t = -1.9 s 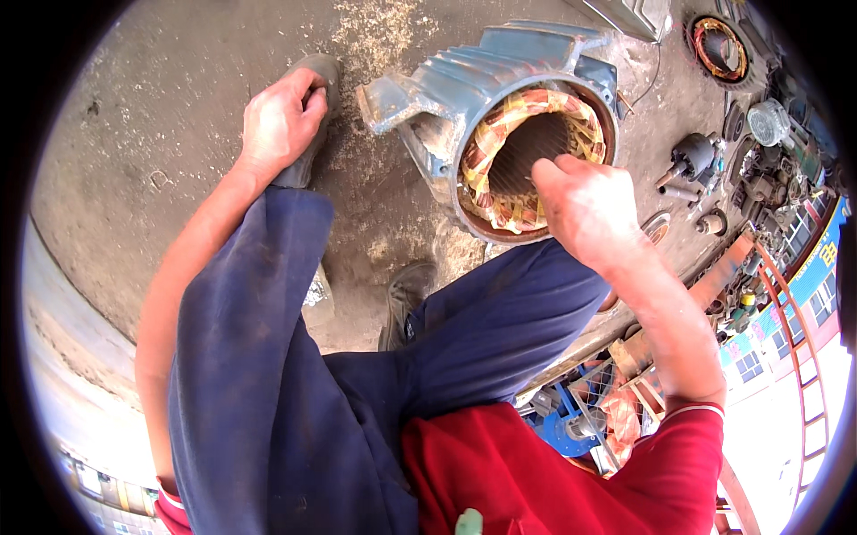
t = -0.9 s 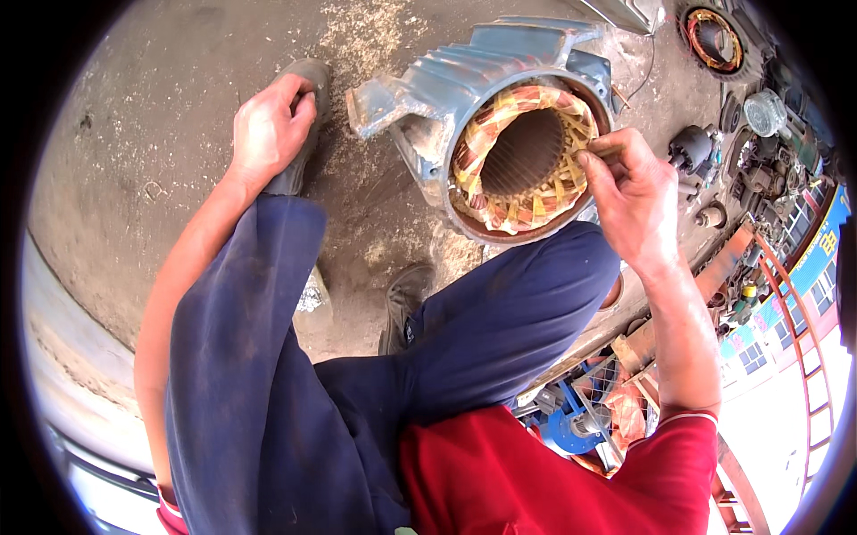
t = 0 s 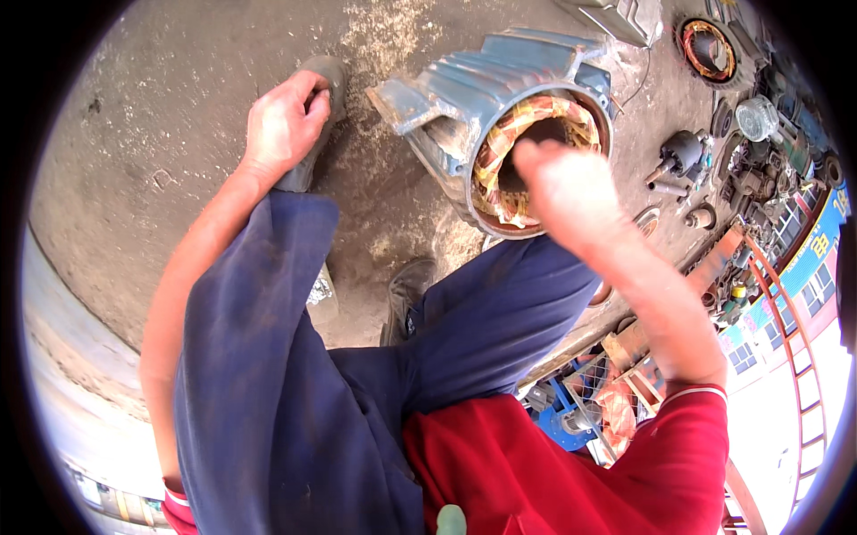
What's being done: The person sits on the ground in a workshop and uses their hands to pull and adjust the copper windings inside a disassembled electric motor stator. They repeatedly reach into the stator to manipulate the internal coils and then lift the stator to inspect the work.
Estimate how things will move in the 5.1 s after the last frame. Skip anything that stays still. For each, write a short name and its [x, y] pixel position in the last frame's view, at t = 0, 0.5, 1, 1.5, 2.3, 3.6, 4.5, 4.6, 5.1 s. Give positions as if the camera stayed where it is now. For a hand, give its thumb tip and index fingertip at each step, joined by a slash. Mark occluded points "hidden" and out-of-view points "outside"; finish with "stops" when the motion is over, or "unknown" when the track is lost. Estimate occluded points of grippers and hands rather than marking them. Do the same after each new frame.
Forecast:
thin wooden stick: [579, 161] [574, 164] [571, 170] [562, 151] [591, 165] [571, 201] [546, 177] [548, 181] [543, 165]
left hand: [323, 94]/[322, 86] [324, 93]/[323, 85] [323, 92]/[323, 87] [325, 92]/[323, 86] [319, 92]/[316, 86] [534, 216]/[544, 206] [495, 186]/[523, 176] [496, 186]/[524, 177] [499, 146]/[510, 147]
right hand: [539, 173]/[538, 169] [583, 171]/[590, 168] [580, 178]/[586, 177] [573, 152]/[579, 150] [587, 175]/[597, 176] [544, 293]/[586, 212] [526, 225]/[577, 191] stops

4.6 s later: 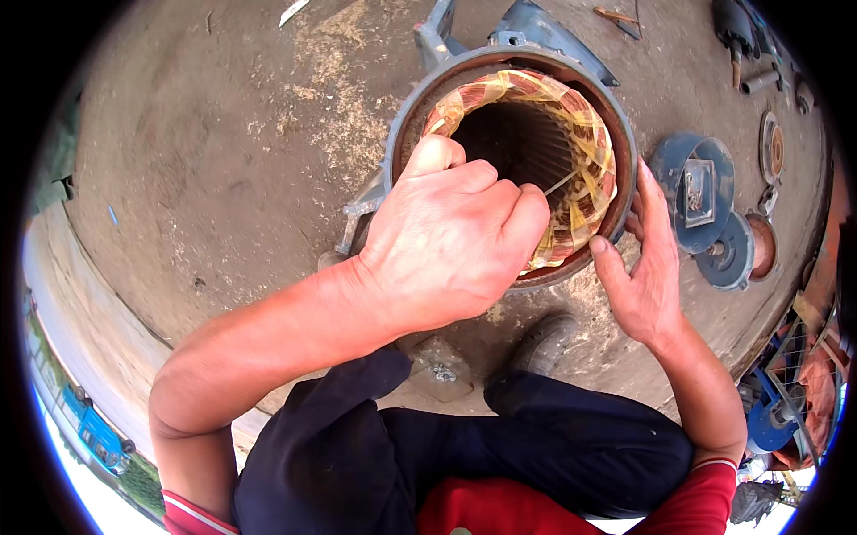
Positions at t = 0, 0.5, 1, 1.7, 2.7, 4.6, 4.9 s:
thin wooden stick: [558, 185] [556, 163] [524, 157] [541, 154] [548, 167] [548, 148] [548, 146]
left hand: [496, 232]/[521, 202] [483, 181]/[488, 177] [498, 165]/[505, 168] [499, 160]/[507, 163] [482, 192]/[483, 181] [493, 193]/[485, 177] [519, 180]/[509, 165]
right hand: [598, 242]/[637, 160] [588, 245]/[630, 156] [569, 234]/[611, 151] [578, 234]/[618, 151] [589, 232]/[631, 150] stops

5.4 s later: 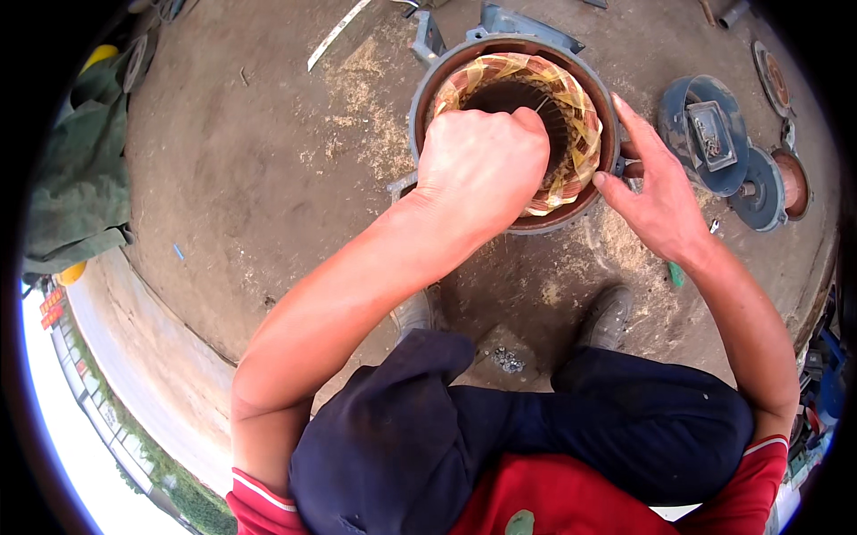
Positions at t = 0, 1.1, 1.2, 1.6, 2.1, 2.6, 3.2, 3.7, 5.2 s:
thin wooden stick: [541, 106] hidden hidden hidden [527, 113] [507, 116] [526, 106] [541, 95] hidden
left hand: [509, 148]/[502, 141] [529, 129]/[519, 124] [532, 128]/[523, 121] [518, 135]/[511, 129] [516, 134]/[506, 139] [503, 129]/[488, 131] [517, 127]/[502, 132] [513, 137]/[510, 129] [527, 138]/[520, 125]
right hand: [607, 173]/[616, 92] [605, 173]/[618, 99] [606, 175]/[617, 101] [602, 176]/[615, 99] [587, 183]/[602, 103] [582, 181]/[596, 106] [593, 182]/[604, 103] [604, 177]/[615, 100] [611, 178]/[616, 100]

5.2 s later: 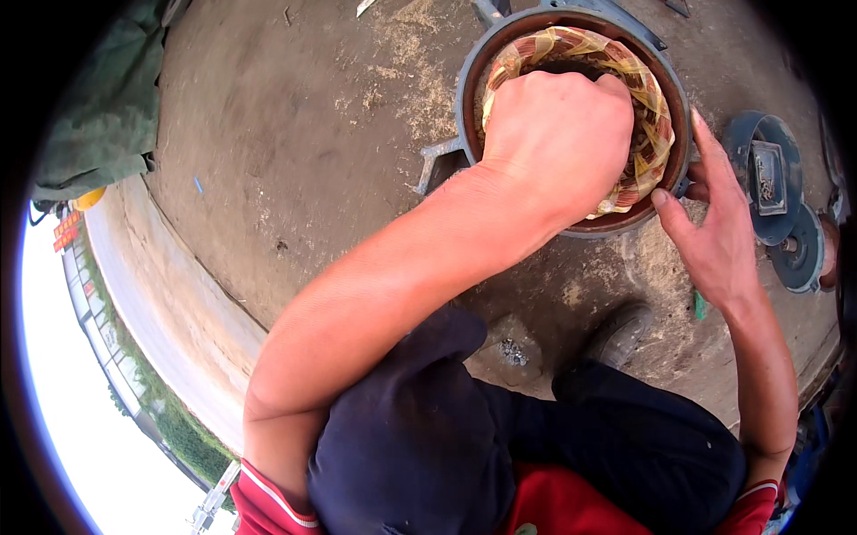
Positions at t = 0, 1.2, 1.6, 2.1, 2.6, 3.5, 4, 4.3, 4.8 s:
thin wooden stick: hidden hidden [566, 105] [570, 103] [574, 100] [603, 75] hidden hidden hidden
left hand: [586, 129]/[581, 113] [559, 112]/[548, 112] [559, 116]/[547, 116] [564, 105]/[553, 106] [562, 117]/[551, 118] [568, 126]/[559, 126] [577, 136]/[561, 132] [582, 106]/[560, 121] [570, 84]/[554, 90]
right hand: [666, 195]/[688, 114] [635, 200]/[668, 116] [638, 206]/[667, 117] [640, 196]/[671, 112] [642, 200]/[671, 114] [660, 186]/[687, 109] [658, 185]/[685, 108] [658, 184]/[683, 108] [655, 182]/[678, 102]

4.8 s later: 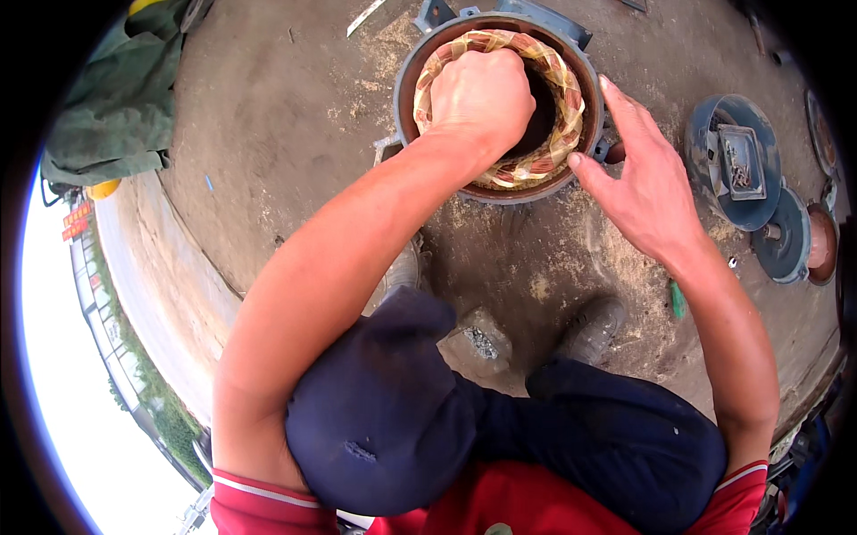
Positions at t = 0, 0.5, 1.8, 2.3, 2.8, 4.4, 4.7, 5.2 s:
left hand: [509, 82]/[499, 90] [498, 139]/[494, 135] [508, 146]/[505, 138] [501, 144]/[496, 134] [525, 135]/[522, 128] [494, 148]/[491, 139] [507, 152]/[502, 143] [499, 166]/[499, 158]
right hand: [584, 157]/[607, 83] [589, 168]/[613, 91] [602, 192]/[629, 105] stops

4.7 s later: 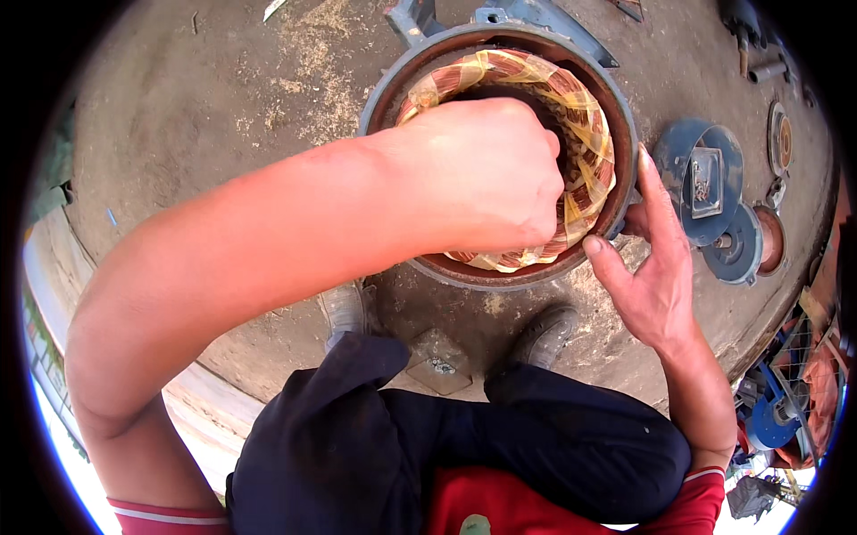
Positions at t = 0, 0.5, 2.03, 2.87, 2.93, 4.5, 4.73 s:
thin wooden stick: hidden hidden hidden hidden hidden [498, 198] [663, 66]
left hand: [491, 199]/[485, 187] [480, 217]/[480, 206] [458, 192]/[451, 179] [464, 192]/[463, 188] [466, 190]/[464, 182] [463, 175]/[475, 159] [636, 103]/[623, 75]
right hand: [591, 243]/[636, 147] [589, 245]/[634, 148] [588, 240]/[633, 146] [584, 221]/[623, 130] [584, 216]/[623, 128] [583, 235]/[626, 141] [611, 228]/[656, 144]

